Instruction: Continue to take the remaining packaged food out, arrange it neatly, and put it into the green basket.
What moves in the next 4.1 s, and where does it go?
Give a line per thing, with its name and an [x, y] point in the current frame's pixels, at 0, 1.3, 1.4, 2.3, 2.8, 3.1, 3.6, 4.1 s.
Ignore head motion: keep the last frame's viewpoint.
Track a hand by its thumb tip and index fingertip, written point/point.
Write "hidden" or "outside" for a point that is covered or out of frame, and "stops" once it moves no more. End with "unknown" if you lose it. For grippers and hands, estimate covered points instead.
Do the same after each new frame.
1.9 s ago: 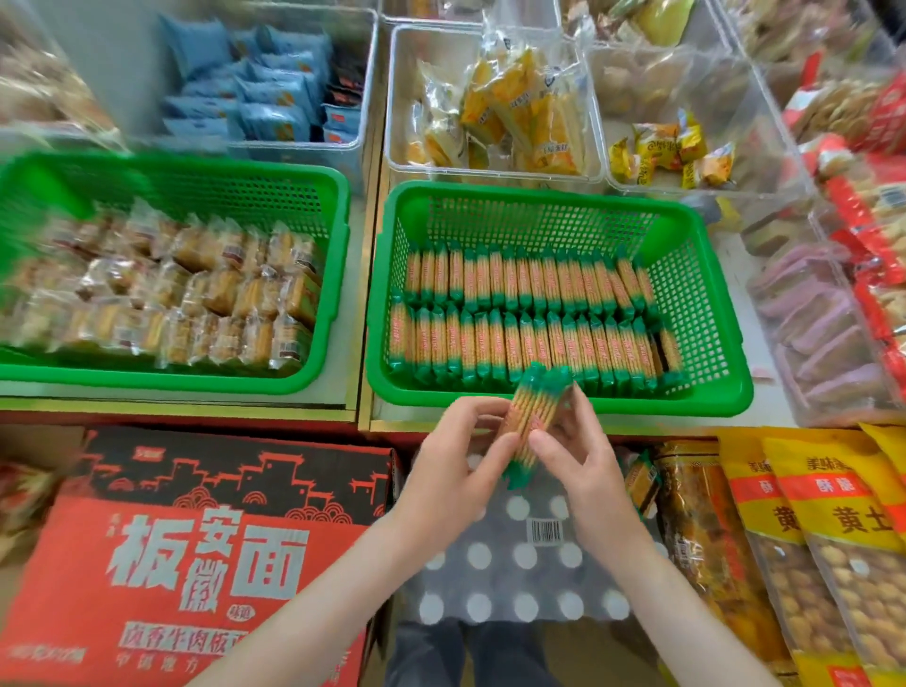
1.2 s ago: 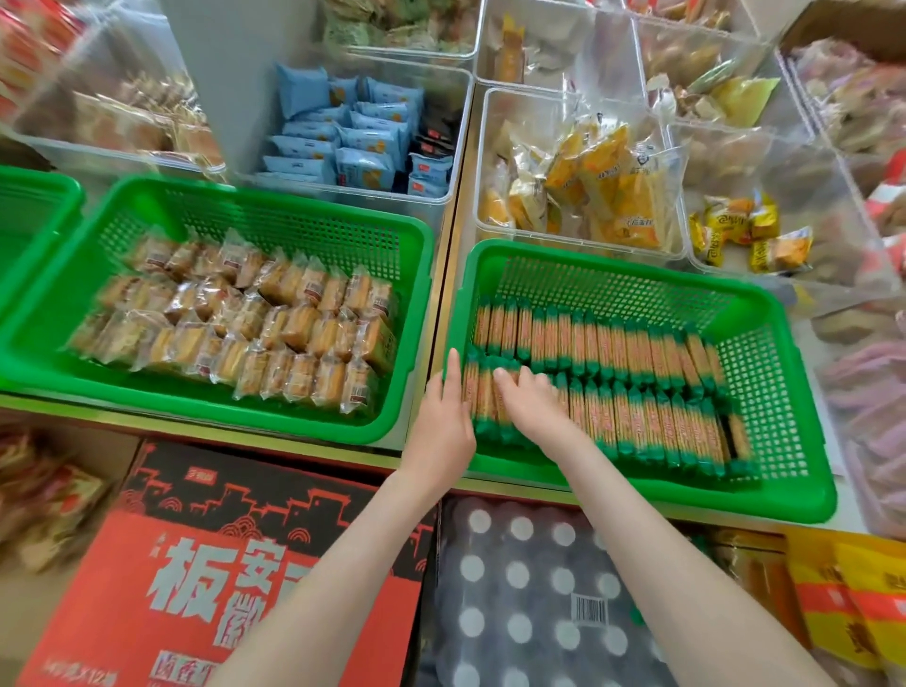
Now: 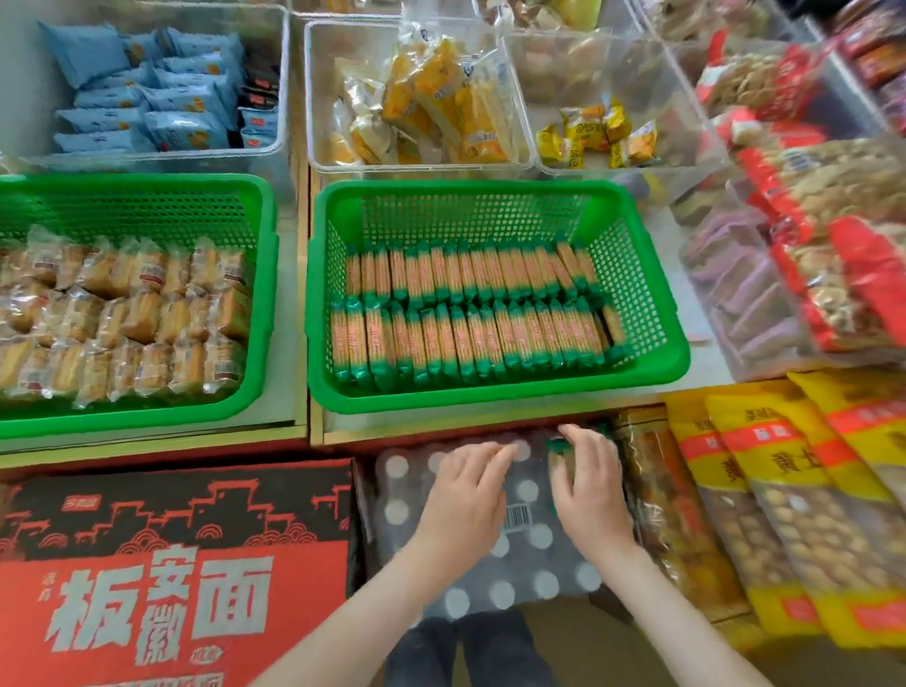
green-ended biscuit packets: [562, 459] [415, 314] [404, 318] [397, 328] [397, 328] hidden hidden hidden
left hand: [495, 484]/[508, 446] [350, 362]/[330, 339] [346, 360]/[330, 336] [330, 426]/[318, 386] outside/[10, 640] outside outside outside
right hand: [558, 454]/[561, 425] [396, 334]/[429, 321] [387, 340]/[423, 324] [376, 386]/[393, 331] [7, 675]/[1, 605] outside outside outside

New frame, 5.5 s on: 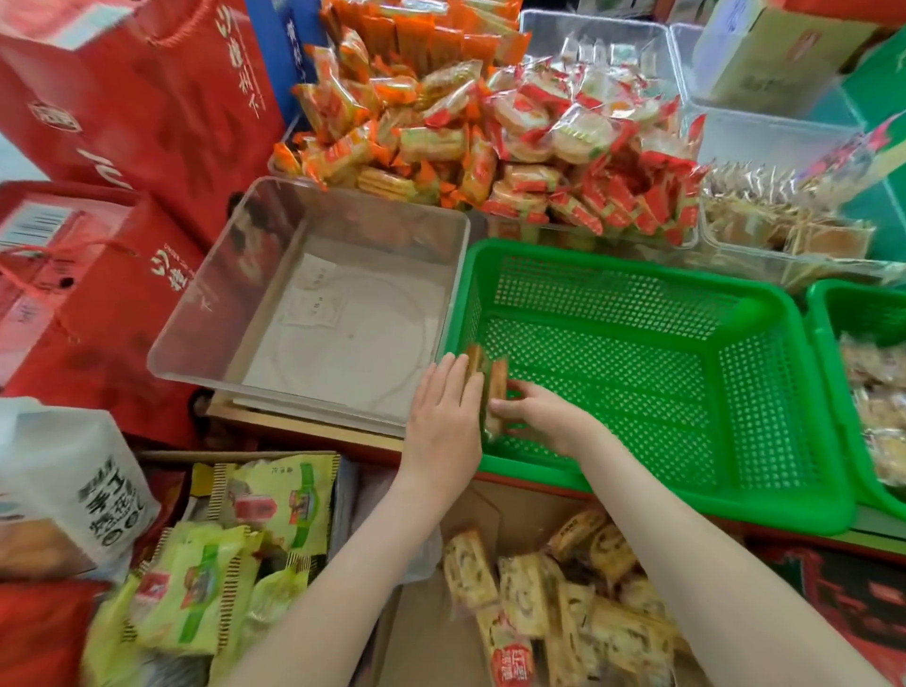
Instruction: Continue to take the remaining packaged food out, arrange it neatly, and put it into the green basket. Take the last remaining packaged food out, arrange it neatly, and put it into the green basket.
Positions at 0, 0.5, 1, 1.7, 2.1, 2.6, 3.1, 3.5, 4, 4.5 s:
pair of wrapped pastries with red labels: [486, 385] [478, 371] [478, 392] [489, 402] [489, 402] [489, 402] [489, 402] [489, 402] [489, 402] [502, 410]
pair of wrapped pastries with red labels: [495, 581] [495, 581] [495, 581] [495, 581] [489, 564] [504, 587] [551, 398] [519, 315] [485, 322] [490, 330]
left hand: [463, 414]/[470, 384] [461, 405]/[437, 350] [467, 399]/[438, 346] [490, 572]/[482, 527] [487, 584]/[469, 539] [503, 612]/[492, 578] [484, 419]/[478, 375] [476, 371]/[447, 318] [471, 365]/[448, 314] [463, 396]/[458, 368]
right hand: [488, 408]/[490, 393] [467, 370]/[496, 329] [464, 388]/[474, 348] [547, 595]/[537, 550] [509, 627]/[524, 586] [503, 612]/[513, 549] [545, 403]/[556, 370] [511, 315]/[533, 315] [471, 339]/[499, 311] [484, 404]/[533, 361]

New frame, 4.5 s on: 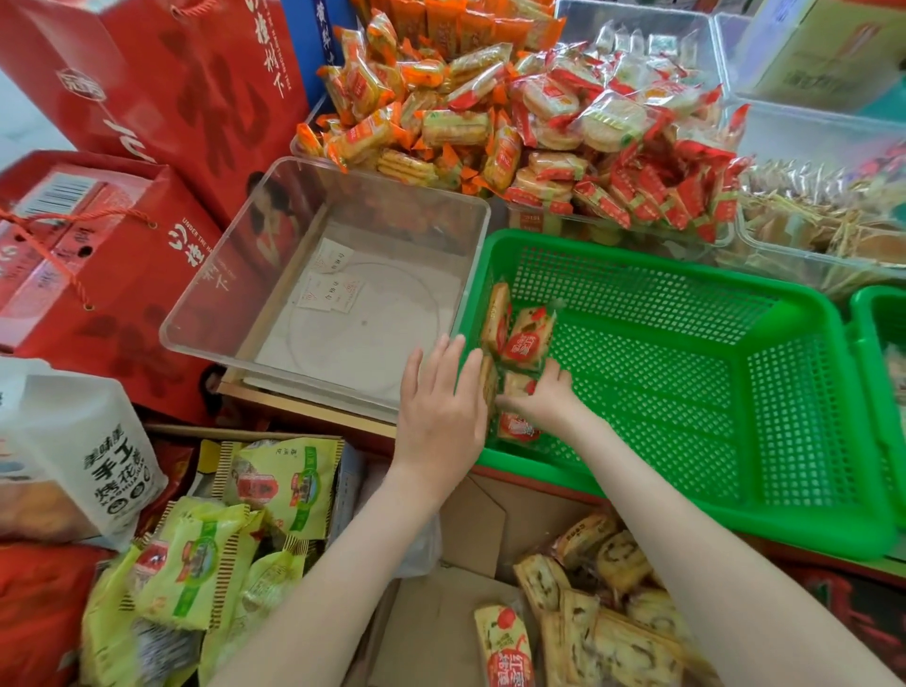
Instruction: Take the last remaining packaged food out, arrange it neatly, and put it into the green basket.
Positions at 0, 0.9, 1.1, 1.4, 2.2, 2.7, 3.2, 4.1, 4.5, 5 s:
pair of wrapped pastries with red labels: [512, 404] [492, 383] stops
pair of wrapped pastries with red labels: [504, 646] [504, 646] [504, 646] [504, 646] [481, 606] [524, 588] [562, 390] [529, 390] [522, 391] [522, 391]
pair of wrapped pastries with red labels: hidden hidden hidden hidden hidden hidden hidden [621, 659] [621, 659] [654, 649]
left hand: [472, 385]/[469, 356] [478, 405]/[460, 358] [477, 404]/[461, 364] [464, 472]/[471, 431] [487, 655]/[505, 592] [533, 652]/[496, 547] [534, 418]/[531, 367] [490, 411]/[474, 362] [541, 659]/[583, 608] [559, 655]/[625, 657]
right hand: [494, 397]/[549, 356] [503, 397]/[505, 333] [486, 405]/[503, 345] [519, 418]/[527, 369] outside/[609, 617] [542, 608]/[551, 541] [560, 401]/[565, 373] [510, 395]/[545, 360] [649, 613]/[643, 546] outside/[677, 616]

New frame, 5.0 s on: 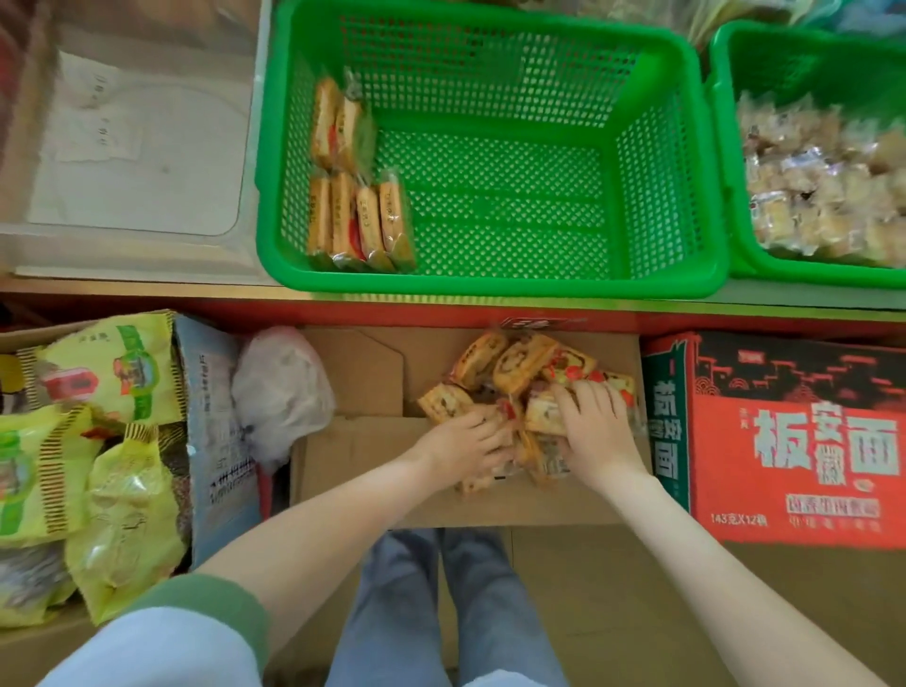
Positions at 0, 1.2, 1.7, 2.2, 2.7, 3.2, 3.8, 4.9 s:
pair of wrapped pastries with red labels: [384, 222] [384, 222] [384, 222] [384, 222] [384, 222] [384, 222] [388, 221] [403, 239]
pair of wrapped pastries with red labels: [531, 422] [418, 151] [418, 201] [422, 236] [423, 229] [423, 229] [459, 208] [502, 237]
left hand: [467, 459]/[523, 443] [407, 151]/[404, 174] [375, 191]/[365, 153] [417, 288]/[376, 227] [424, 249]/[397, 225] [388, 229]/[373, 193] [379, 209]/[378, 184] [406, 229]/[427, 163]
right hand: [578, 464]/[564, 399] [427, 170]/[431, 163] [405, 199]/[422, 142] [397, 219]/[405, 181] [491, 238]/[480, 194] [447, 219]/[466, 149] [477, 219]/[490, 175] [498, 281]/[490, 189]

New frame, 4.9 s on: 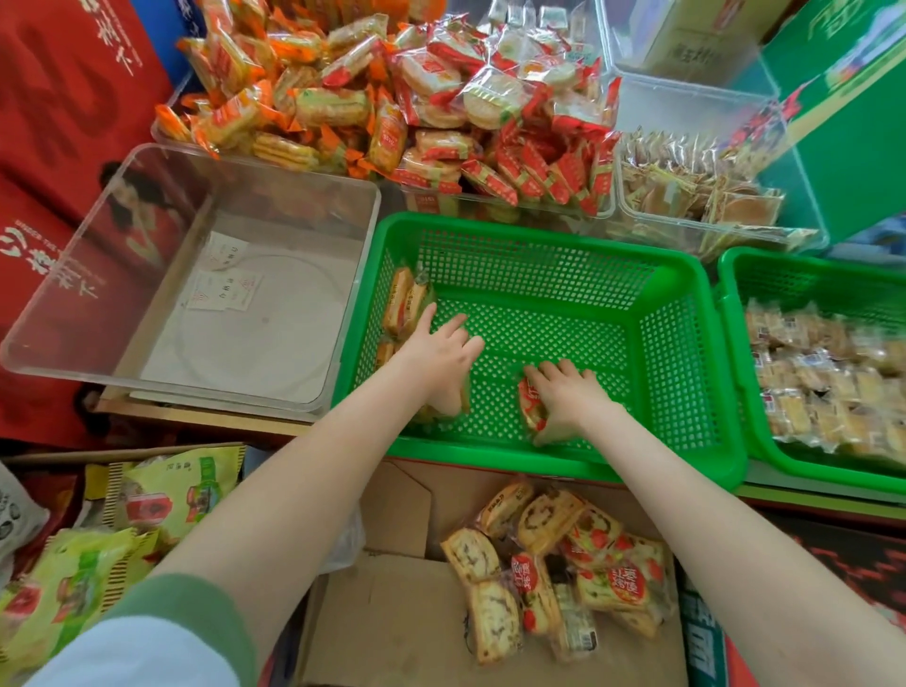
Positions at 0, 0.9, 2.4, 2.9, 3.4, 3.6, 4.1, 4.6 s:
pair of wrapped pastries with red labels: [447, 394] [427, 370] stops
pair of wrapped pastries with red labels: [535, 402] [476, 389] [467, 381] stops
pair of wrapped pastries with red labels: [528, 514] [528, 514] [518, 479] [523, 392] [505, 396] stops
wrapped pastry with red label: hidden hidden hidden [588, 533] [588, 533] [588, 533] [588, 533] [571, 518]
left hand: [452, 393]/[475, 338] [465, 412]/[463, 380] [505, 499]/[506, 465] [467, 395]/[449, 358] [455, 398]/[442, 381] [453, 396]/[446, 381] [460, 594]/[504, 557] [449, 564]/[494, 537]
right hand: [529, 441]/[527, 357] [496, 433]/[501, 369] [544, 466]/[547, 441] [507, 389]/[551, 365] [495, 394]/[524, 387] [490, 391]/[506, 391] [570, 540]/[559, 508] [560, 528]/[576, 485]

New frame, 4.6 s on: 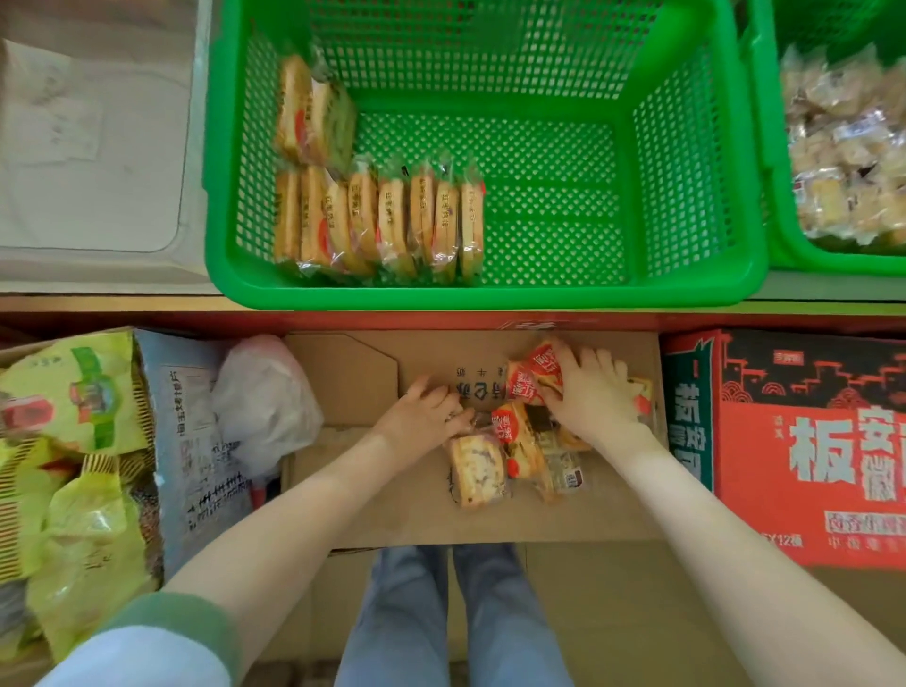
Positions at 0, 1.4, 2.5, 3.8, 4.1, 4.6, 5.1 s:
wrapped pastry with red label: [456, 416] [319, 208] [487, 234] [489, 224] [489, 224] hidden hidden
wrapped pastry with red label: [551, 364] [526, 188] [508, 205] [513, 225] [513, 225] hidden hidden
pair of wrapped pastries with red labels: [498, 458] [498, 458] [498, 458] [497, 451] [460, 448] [457, 384] [451, 247]
left hand: [425, 429]/[471, 397] [333, 174]/[303, 198] [433, 234]/[462, 173] [457, 475]/[490, 440] [454, 490]/[422, 434] [448, 405]/[478, 381] [438, 299]/[483, 258]
right hand: [541, 377]/[556, 331] [500, 191]/[539, 163] [504, 174]/[484, 203] [533, 477]/[512, 409] [501, 443]/[504, 431] [507, 486]/[500, 319] [370, 272]/[458, 80]

